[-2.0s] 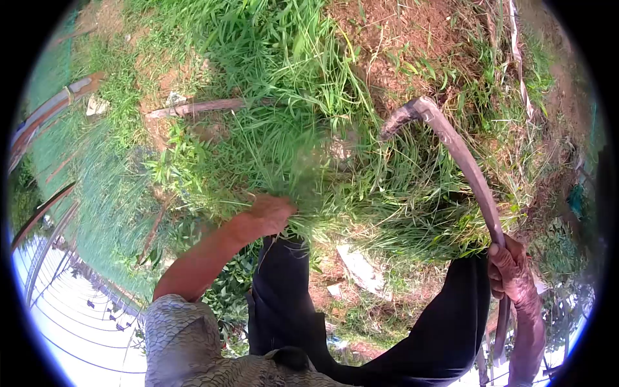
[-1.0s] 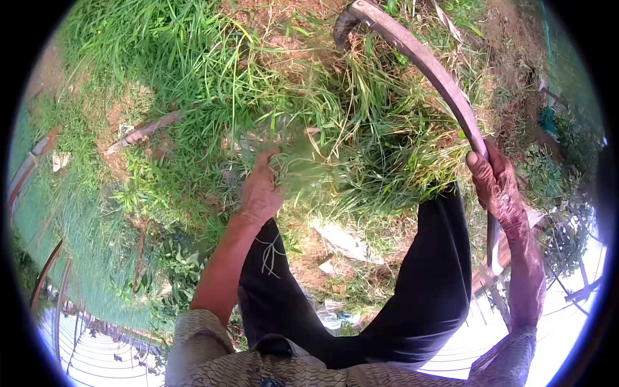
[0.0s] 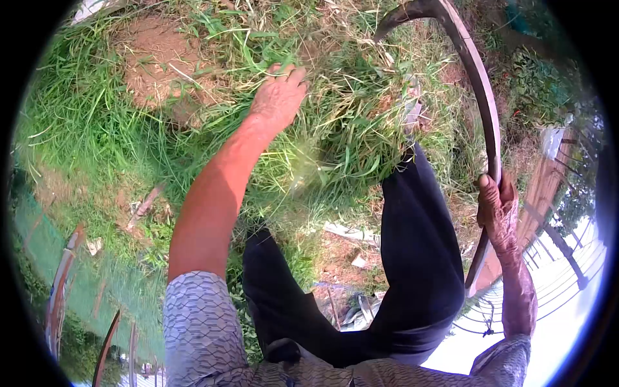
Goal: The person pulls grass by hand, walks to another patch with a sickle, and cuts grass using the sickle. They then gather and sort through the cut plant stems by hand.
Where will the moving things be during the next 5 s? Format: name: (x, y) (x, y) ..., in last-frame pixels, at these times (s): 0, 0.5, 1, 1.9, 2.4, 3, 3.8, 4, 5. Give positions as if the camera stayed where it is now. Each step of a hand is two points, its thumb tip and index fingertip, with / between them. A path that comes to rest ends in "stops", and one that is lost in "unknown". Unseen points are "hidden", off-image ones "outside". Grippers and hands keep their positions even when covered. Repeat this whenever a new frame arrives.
sickle with wooden handle: (486, 102) (350, 38) (380, 98) (492, 143) (436, 146) (436, 146) (436, 146) (436, 146) hidden
clump of cut green grass: (305, 145) (262, 159) (264, 176) (313, 140) (227, 173) (270, 173) (281, 163) stops
bunch of long leafy grass and stalks: hidden hidden hidden hidden (258, 150) (448, 161) hidden (581, 239) hidden
left hand: (291, 94)/(307, 76) (262, 129)/(252, 125) (260, 189)/(252, 183) (334, 145)/(293, 135) (167, 133)/(170, 126) (223, 35)/(206, 35) (223, 259)/(218, 248) (214, 268)/(210, 257) (214, 294)/(211, 281)
right hand: (483, 172)/(482, 178) (337, 66)/(362, 70) (405, 156)/(422, 148) (464, 198)/(471, 195) (399, 222)/(409, 178) (465, 296)/(450, 288) unknown

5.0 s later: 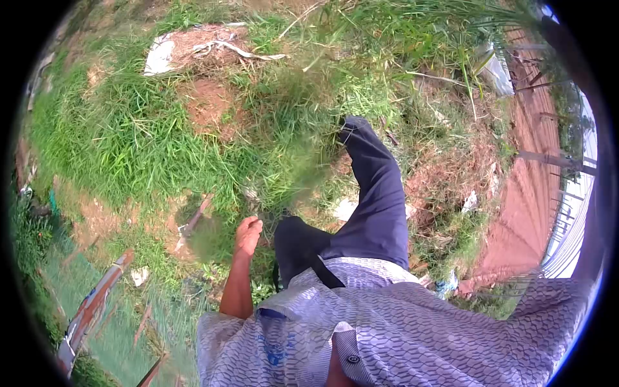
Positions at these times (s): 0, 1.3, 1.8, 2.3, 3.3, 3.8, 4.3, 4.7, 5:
bunch of long leafy grass and stalks: (426, 24) (377, 115) (327, 105) (304, 102) (244, 129) (254, 177) (237, 183) (208, 182) (222, 192)
small bundle of white-ended stems: hidden hidden hidden hidden hidden hidden hidden (338, 115) (373, 115)
left hand: (260, 222)/(257, 217) (342, 71)/(376, 75) (351, 127)/(349, 103) (335, 136)/(329, 107) (257, 137)/(261, 119) (275, 199)/(264, 171) (251, 202)/(243, 182) (215, 213)/(207, 187) (232, 211)/(226, 191)
right hand: (481, 64)/(488, 58) (447, 263)/(448, 248) (412, 127)/(410, 120) (367, 70)/(363, 73) (398, 65)/(396, 69) (365, 84)/(360, 81) (329, 106)/(327, 101) (369, 107)/(367, 102) (378, 116)/(372, 113)

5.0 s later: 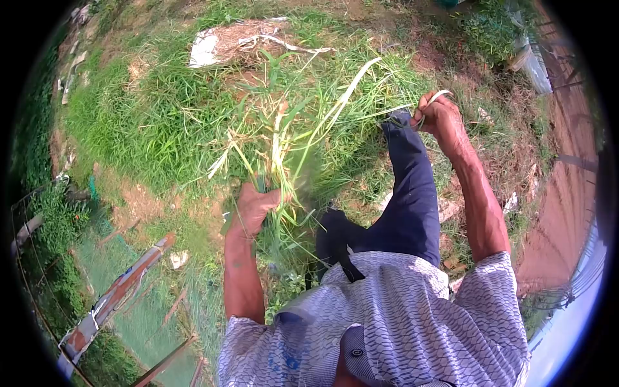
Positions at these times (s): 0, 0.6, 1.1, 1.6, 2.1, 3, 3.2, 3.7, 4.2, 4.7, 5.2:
bunch of long leafy grass and stalks: (277, 174) (293, 172) (314, 159) (312, 173) (306, 167) (323, 168) (324, 167) (321, 167) (301, 164) (283, 172) (316, 171)
small bundle of white-ended stems: (421, 106) (412, 103) (350, 144) (362, 137) (354, 138) (356, 146) (360, 146) (358, 147) (366, 157) (427, 146) (369, 151)
left hand: (286, 193)/(280, 174) (305, 197)/(298, 181) (335, 190)/(330, 174) (304, 176)/(321, 177) (290, 162)/(317, 161) (338, 187)/(336, 170) (338, 184)/(336, 168) (336, 184)/(330, 175) (311, 178)/(308, 171) (296, 180)/(290, 173) (318, 178)/(315, 174)
right hand: (426, 108)/(420, 104) (406, 109)/(410, 112) (338, 166)/(342, 161) (351, 155)/(355, 158) (344, 151)/(345, 152) (339, 159)/(341, 157) (343, 161)/(345, 157) (347, 164)/(346, 162) (364, 159)/(359, 161) (433, 150)/(426, 155) (357, 157)/(352, 158)

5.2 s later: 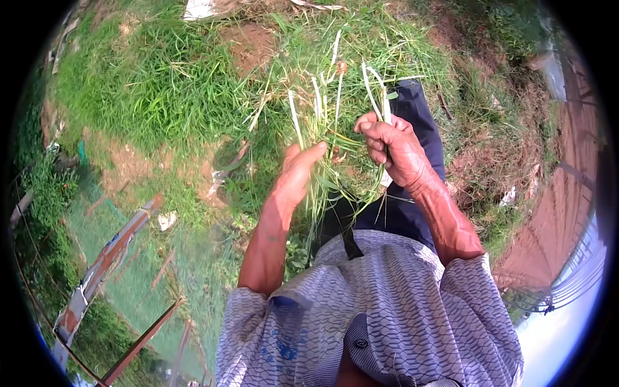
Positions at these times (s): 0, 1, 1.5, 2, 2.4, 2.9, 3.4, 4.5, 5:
bunch of long leafy grass and stalks: (314, 135) (263, 96) outside (293, 34) (300, 33) stops
small bundle of white-ended stems: (381, 121) (451, 115) (445, 82) (402, 40) (393, 56) (367, 54) (388, 52) (352, 65) (373, 56)
left hand: (317, 143)/(313, 138) (282, 93)/(279, 103) outside (332, 24)/(300, 20) (393, 50)/(390, 58) (360, 46)/(372, 54) (395, 51)/(396, 57) (357, 66)/(361, 72) (383, 57)/(383, 58)
right hand: (367, 125)/(361, 126) (448, 112)/(438, 117) (441, 85)/(438, 85) (405, 51)/(403, 47) (387, 63)/(387, 60) (412, 43)/(409, 41) (405, 65)/(404, 66) (410, 57)/(406, 53) (400, 65)/(397, 59)

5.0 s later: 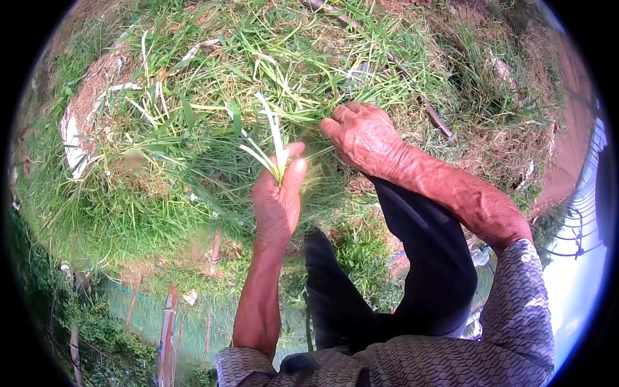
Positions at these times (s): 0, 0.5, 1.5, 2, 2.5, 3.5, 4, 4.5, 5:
small bundle of white-ended stems: (278, 169) (253, 191) (260, 224) (209, 239) (209, 284) (274, 290) (277, 310) (256, 296) (247, 312)
left hand: (297, 160)/(301, 153) (268, 179)/(276, 177) (280, 220)/(274, 209) (195, 230)/(202, 219) (201, 276)/(208, 271) (293, 290)/(292, 278) (291, 310)/(295, 306) (268, 300)/(261, 286) (253, 310)/(257, 306)
right hand: (341, 139)/(331, 128) (362, 67)/(356, 58) (301, 228)/(272, 198) (361, 64)/(360, 57) (341, 140)/(338, 129) (282, 289)/(285, 281) (293, 309)/(299, 304) (326, 275)/(331, 274) (265, 259)/(263, 250)

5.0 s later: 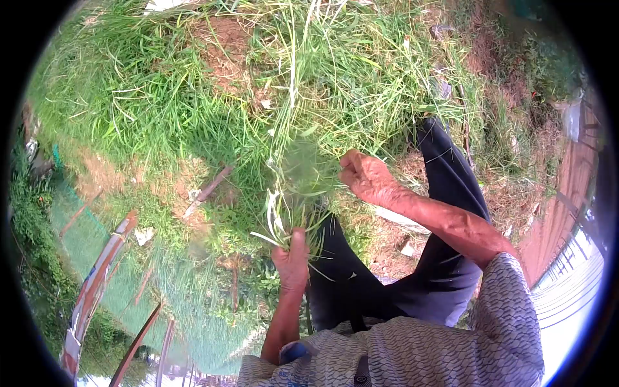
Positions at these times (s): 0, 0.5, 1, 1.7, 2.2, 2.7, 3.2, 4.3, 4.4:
small bundle of white-ended stems: (282, 237) (266, 264) (263, 267) (223, 372) outside (300, 386) outside (254, 379) (250, 373)
bunch of stalks with white flower heads: (372, 92) (367, 92) (567, 103) (536, 137) (518, 204) (493, 284) (485, 259) hidden hidden
left hand: (296, 233)/(298, 232) (261, 257)/(271, 260) (273, 262)/(281, 258) (222, 373)/(226, 355) outside/(289, 380) outside/(332, 376) outside/(342, 381) (246, 378)/(256, 369) outside/(255, 373)
right hand: (347, 173)/(347, 165) (359, 137)/(347, 123) (574, 121)/(565, 115) unknown

